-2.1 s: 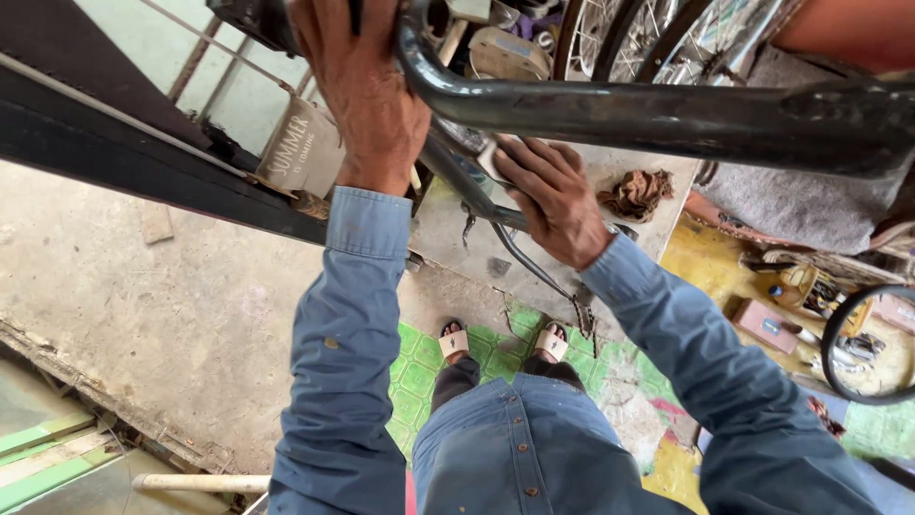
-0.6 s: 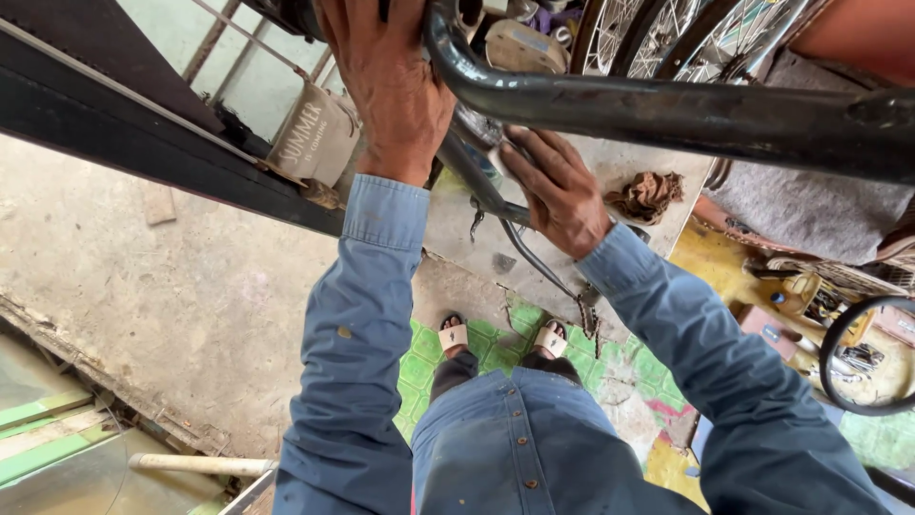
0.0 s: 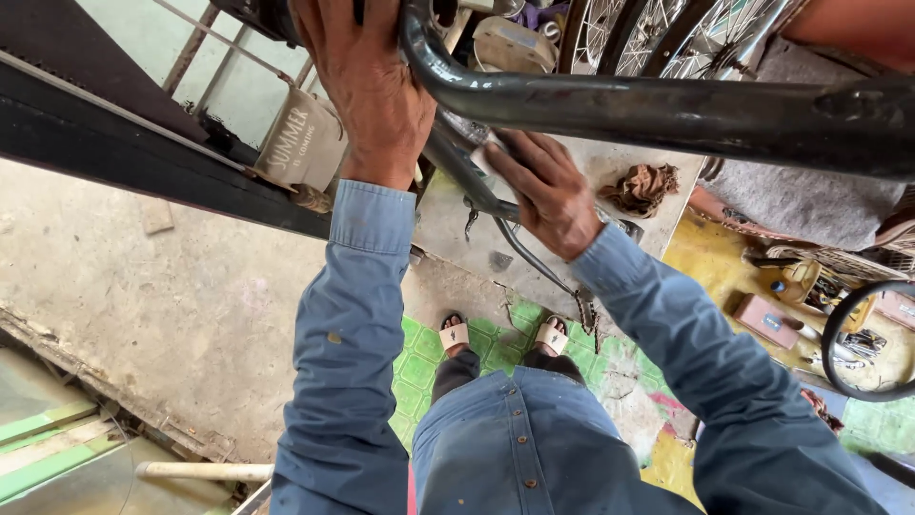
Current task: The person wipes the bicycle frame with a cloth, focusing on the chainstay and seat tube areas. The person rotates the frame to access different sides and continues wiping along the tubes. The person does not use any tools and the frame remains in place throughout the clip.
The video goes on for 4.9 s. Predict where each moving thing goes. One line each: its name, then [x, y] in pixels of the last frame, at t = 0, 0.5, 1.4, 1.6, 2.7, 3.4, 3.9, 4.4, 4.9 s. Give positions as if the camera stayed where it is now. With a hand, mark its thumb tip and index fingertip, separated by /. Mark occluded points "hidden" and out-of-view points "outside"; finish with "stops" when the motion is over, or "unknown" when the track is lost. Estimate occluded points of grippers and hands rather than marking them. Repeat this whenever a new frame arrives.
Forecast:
small grey-white cloth: [485, 154] [506, 168] [511, 138] [490, 131] [500, 161] [532, 182] [543, 194] [539, 192] [488, 154]
right hand: [510, 170]/[492, 150] [515, 171]/[499, 147] [498, 137]/[488, 118] [490, 134]/[479, 117] [521, 182]/[504, 156] [543, 193]/[529, 165] [551, 203]/[537, 178] [557, 209]/[539, 185] [521, 183]/[497, 158]

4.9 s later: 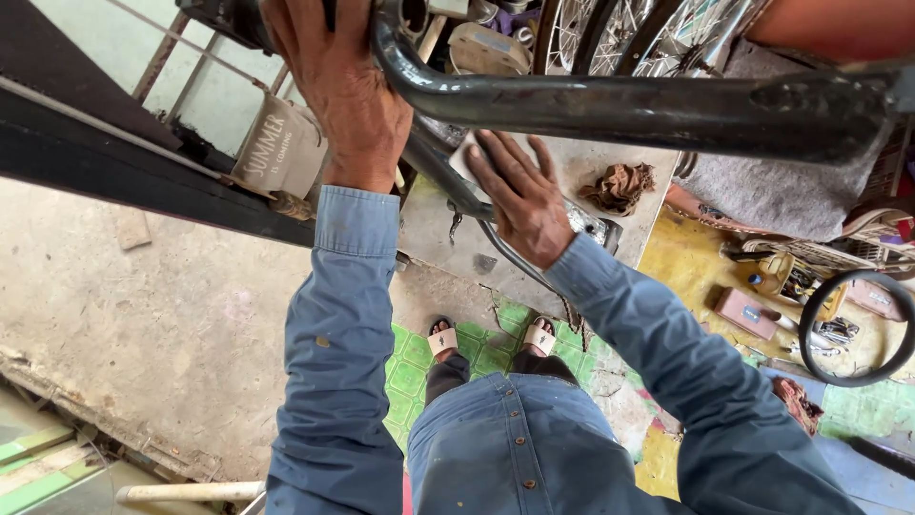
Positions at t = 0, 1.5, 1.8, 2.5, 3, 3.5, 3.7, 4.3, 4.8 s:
small grey-white cloth: [466, 156] [456, 161] [498, 184] [455, 157] [464, 142] [558, 201] [521, 180] [565, 201] [501, 157]
left hand: [434, 19]/outside [422, 16]/outside [422, 20]/outside [414, 16]/outside [418, 13]/outside [425, 3]/outside outside [436, 3]/outside [431, 3]/outside
right hand: [499, 183]/[475, 159] [506, 186]/[465, 160] [521, 195]/[486, 175] [498, 174]/[463, 154] [493, 171]/[475, 140] [560, 218]/[563, 182] [519, 203]/[527, 159] [568, 217]/[568, 185] [508, 177]/[509, 145]

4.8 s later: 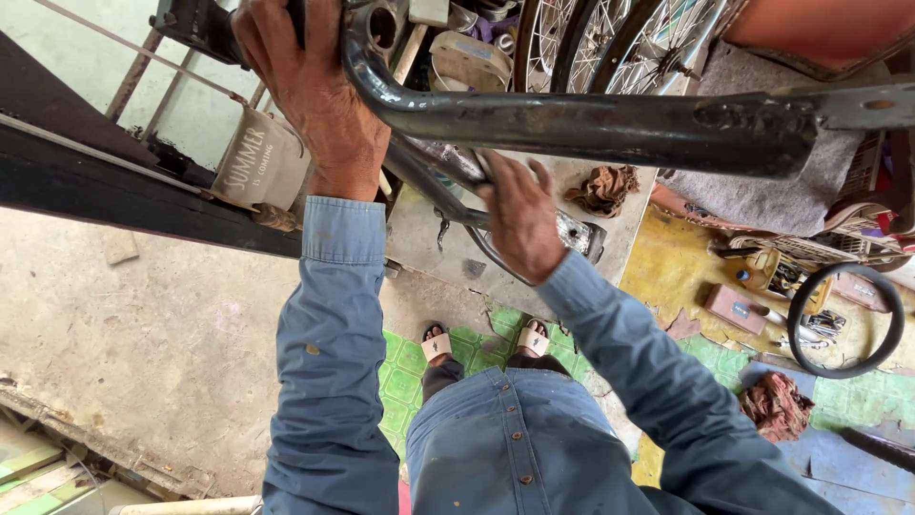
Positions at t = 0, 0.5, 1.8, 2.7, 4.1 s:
black bicycle frame with fork: [429, 114] [429, 117] hidden [450, 104] [443, 103]
small grey-white cloth: [482, 164] [531, 195] [369, 104] [406, 108] [410, 116]
right hand: [489, 184]/[490, 153] [536, 209]/[529, 181] [393, 136]/[377, 86] [398, 117]/[417, 90] [397, 125]/[417, 87]

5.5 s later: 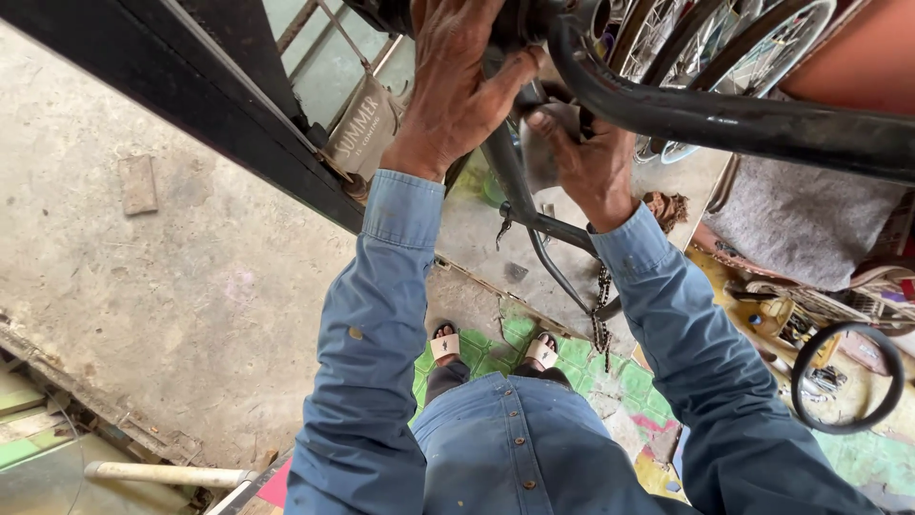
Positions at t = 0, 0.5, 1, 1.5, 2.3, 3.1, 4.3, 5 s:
black bicycle frame with fork: [608, 100] [604, 102] [600, 97] [596, 98] [604, 99] [604, 99] [598, 98] [585, 68]
small grey-white cloth: [546, 143] [544, 152] [531, 144] [524, 125] [530, 130] [547, 151] [538, 139] [520, 127]
left hand: [541, 52]/outside [546, 54]/outside [544, 54]/outside [540, 57]/outside [540, 48]/outside [548, 54]/outside [488, 101]/outside [482, 50]/outside
right hand: [533, 115]/[549, 87] [545, 103]/[550, 80] [528, 97]/[547, 71] [532, 81]/[545, 58] [537, 88]/[547, 73] [559, 112]/[562, 94] [540, 105]/[546, 94] [519, 87]/[536, 45]

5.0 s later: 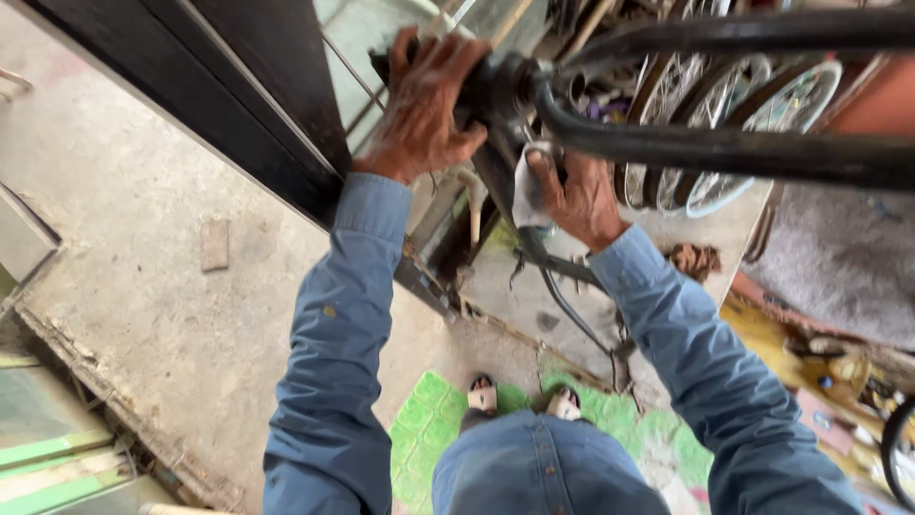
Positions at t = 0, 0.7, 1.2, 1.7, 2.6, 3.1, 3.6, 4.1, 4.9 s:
black bicycle frame with fork: [586, 137] [591, 147] [586, 147] [583, 167] [580, 194] [563, 189] [558, 189] [567, 190] [554, 197]
small grey-white cloth: [533, 186] [537, 188] [568, 185] [630, 225] [649, 248] [632, 242] [635, 244] [598, 234] [601, 236]
right hand: [530, 155]/[544, 122] [538, 157]/[542, 136] [592, 158]/[590, 146] [634, 214]/[626, 221] [649, 237]/[653, 242] [635, 230]/[639, 240] [639, 231]/[642, 236] [611, 227]/[608, 231] [607, 222]/[608, 212]

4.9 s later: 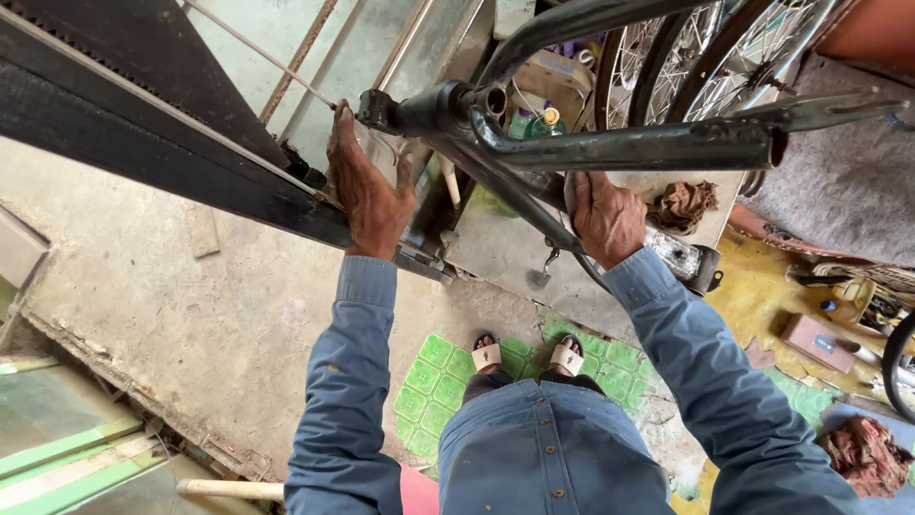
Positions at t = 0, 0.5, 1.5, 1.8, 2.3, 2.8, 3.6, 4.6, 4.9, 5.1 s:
black bicycle frame with fork: [522, 153] [523, 149] [515, 134] [521, 148] [519, 143] [541, 146] [543, 151] [539, 156] stops
small grey-white cloth: [575, 192] [576, 186] [574, 182] [576, 184] [611, 201] [610, 196] hidden hidden hidden hidden
left hand: [407, 151]/[347, 109] [373, 135]/[362, 95] [369, 129]/[358, 96] [375, 137]/[362, 104] [385, 144]/[360, 99] [561, 160]/[527, 83] [530, 106]/[508, 116] stops
right hand: [580, 175]/[581, 164] [580, 170]/[584, 172] [579, 163]/[585, 174] [582, 168]/[586, 169] [614, 185]/[622, 181] [594, 215]/[611, 184] [548, 190]/[552, 164] [553, 191]/[552, 173] [553, 188]/[552, 172] [555, 188]/[554, 166]

